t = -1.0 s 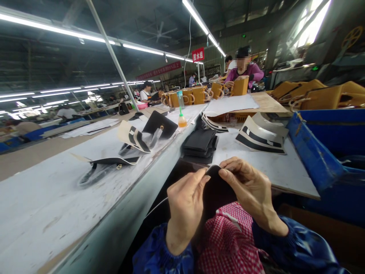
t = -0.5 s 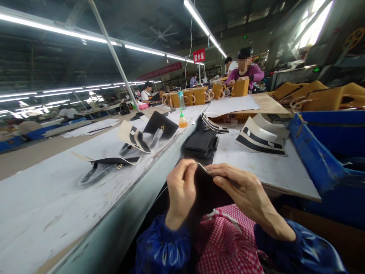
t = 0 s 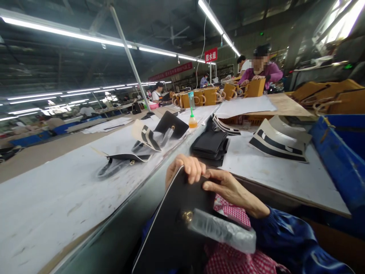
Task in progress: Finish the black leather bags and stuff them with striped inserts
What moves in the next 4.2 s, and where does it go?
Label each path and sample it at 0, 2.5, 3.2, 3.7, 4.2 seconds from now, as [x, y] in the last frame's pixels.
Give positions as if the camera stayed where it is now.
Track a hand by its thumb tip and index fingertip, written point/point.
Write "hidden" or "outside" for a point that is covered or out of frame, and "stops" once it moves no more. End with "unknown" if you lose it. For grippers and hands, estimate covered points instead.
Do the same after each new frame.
black bag panel with wrapped handle: [180, 225] outside hidden hidden hidden
black lining sheet: hidden hidden [208, 141] [204, 153] [205, 197]
left hand: [177, 158]/[187, 175] [158, 170]/[146, 160] [186, 182]/[187, 175] [185, 177]/[192, 177] [197, 192]/[195, 175]
right hand: [200, 183]/[200, 188] outside/[349, 140] [211, 149]/[212, 146] [214, 170]/[211, 172] [231, 170]/[228, 163]

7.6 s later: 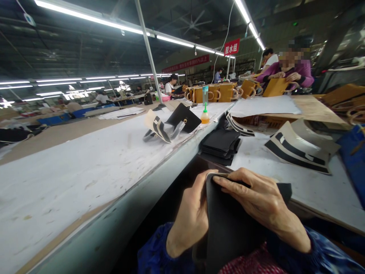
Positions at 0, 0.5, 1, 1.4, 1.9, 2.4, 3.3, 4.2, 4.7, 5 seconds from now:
black bag panel with handle and striped cream backing: [214, 174] [216, 176] [213, 176] [223, 177] [217, 179] [212, 180] [207, 177] [221, 161] [227, 167] [226, 166]
black lining sheet: [235, 217] [228, 218] [226, 215] [222, 210] [221, 211] [215, 207] [216, 206] [207, 190] [220, 198] [226, 196]
left hand: [213, 188]/[219, 168] [210, 185]/[215, 178] [203, 177]/[210, 181] [198, 177]/[204, 183] [200, 183]/[207, 185] [188, 186]/[196, 186] [193, 183]/[200, 185] [188, 179]/[190, 182] [193, 183]/[198, 182] [194, 180]/[199, 178]
right hand: [227, 186]/[216, 179] [223, 186]/[211, 179] [217, 185]/[204, 178] [223, 180]/[222, 171] [225, 177]/[226, 178] [226, 175]/[223, 173] [217, 175]/[212, 177] [243, 164]/[239, 167] [255, 169]/[257, 169] [258, 173]/[265, 165]

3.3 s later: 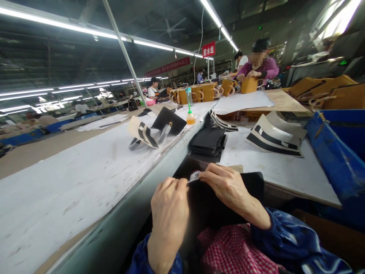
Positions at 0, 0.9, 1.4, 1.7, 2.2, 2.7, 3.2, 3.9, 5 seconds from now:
black bag panel with handle and striped cream backing: [195, 178] [206, 160] [212, 165] [210, 165] [217, 166] [222, 163] [223, 165] [215, 173] [215, 170]
black lining sheet: [205, 205] [196, 191] [208, 197] [214, 194] [215, 197] [219, 196] [221, 199] [224, 196] [223, 195]
left hand: [182, 186]/[189, 187] [175, 184]/[177, 186] [180, 188]/[185, 185] [181, 184]/[187, 181] [197, 182]/[201, 182] [207, 179]/[211, 179] [213, 178]/[217, 178] [207, 181]/[211, 180] [214, 175]/[218, 179]
right hand: [203, 175]/[199, 178] [227, 160]/[224, 163] [237, 164]/[239, 163] [240, 167]/[245, 158] [238, 167]/[243, 164] [237, 169]/[240, 167] [232, 172]/[234, 175] [237, 167]/[241, 175] [229, 170]/[241, 167]

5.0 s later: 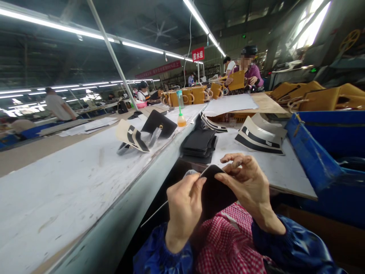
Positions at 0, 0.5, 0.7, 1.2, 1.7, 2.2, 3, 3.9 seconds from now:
black bag panel with handle and striped cream backing: [202, 174] [212, 178] [220, 181] [207, 214] [187, 189] [189, 188] [193, 205] [194, 211]
black lining sheet: [210, 198] [213, 198] [214, 208] [192, 227] hidden hidden hidden hidden
left hand: [202, 178]/[205, 182] [206, 183]/[211, 185] [200, 178]/[203, 182] [188, 177]/[189, 186] [138, 186]/[159, 165] [166, 186]/[164, 196] [181, 194]/[180, 188] [184, 191]/[176, 216]
right hand: [215, 173]/[227, 169] [221, 166]/[222, 184] [220, 167]/[209, 168] [192, 191]/[185, 188] [203, 170]/[209, 175] [199, 174]/[198, 170] [189, 167]/[203, 183] [189, 172]/[199, 188]

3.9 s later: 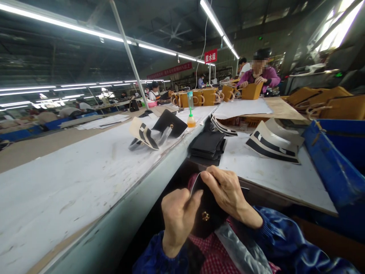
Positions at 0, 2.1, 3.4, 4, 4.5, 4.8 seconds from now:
black bag panel with handle and striped cream backing: [144, 134] [144, 134] [144, 134] [142, 133] [129, 144] [150, 171]
black lining sheet: hidden [205, 143] [195, 192] [203, 195] [212, 190] [229, 206]
left hand: [196, 189]/[187, 212] [161, 177]/[164, 178] [192, 186]/[189, 175] [149, 134]/[144, 133] [113, 143]/[113, 142] [123, 173]/[127, 174]
right hand: [203, 171]/[212, 188] [249, 143]/[250, 140] [196, 194]/[194, 195] [208, 181]/[208, 183] [221, 176]/[220, 175] [234, 180]/[230, 178]

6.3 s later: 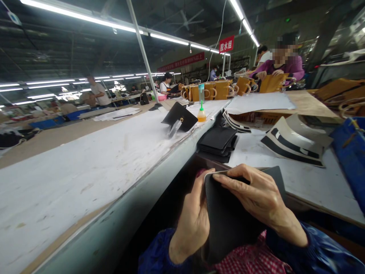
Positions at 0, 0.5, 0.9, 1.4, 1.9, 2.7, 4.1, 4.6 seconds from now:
black bag panel with handle and striped cream backing: [212, 173] [204, 177] [202, 179] [219, 175] [218, 179] [220, 186] [218, 158] [226, 165]
black lining sheet: [235, 213] [232, 219] [229, 222] [222, 217] [226, 217] [230, 211] [202, 187] [223, 196]
left hand: [210, 189]/[212, 168] [202, 183]/[211, 172] [207, 186]/[209, 178] [196, 183]/[204, 180] [201, 189]/[210, 184] [207, 199]/[220, 186] [186, 178]/[190, 176] [196, 188]/[204, 180]
right hand: [228, 181]/[215, 178] [222, 182]/[211, 177] [221, 183]/[205, 179] [223, 179]/[223, 173] [224, 177]/[226, 180] [226, 175]/[220, 174] [242, 166]/[243, 170] [251, 163]/[250, 168]

